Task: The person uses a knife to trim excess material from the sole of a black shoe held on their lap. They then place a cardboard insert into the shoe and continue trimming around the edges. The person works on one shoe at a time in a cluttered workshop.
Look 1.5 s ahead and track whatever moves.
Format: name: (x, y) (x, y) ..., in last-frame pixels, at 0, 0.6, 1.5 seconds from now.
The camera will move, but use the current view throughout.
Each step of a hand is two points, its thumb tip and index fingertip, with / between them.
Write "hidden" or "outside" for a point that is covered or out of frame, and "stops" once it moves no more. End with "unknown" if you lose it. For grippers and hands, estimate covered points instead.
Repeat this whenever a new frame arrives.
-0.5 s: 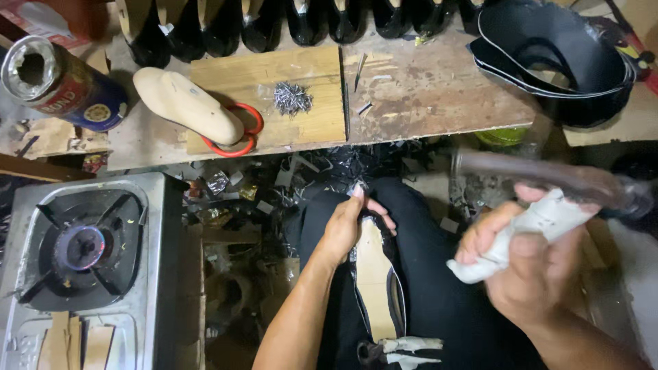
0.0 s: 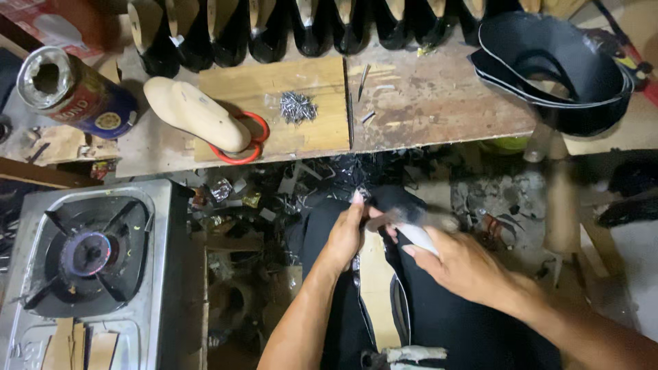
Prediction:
hammer with white-wrapped handle: (413, 228) (499, 234) (428, 250)
right hand: (415, 255)/(424, 242) (477, 246)/(468, 212) (432, 281)/(432, 266)

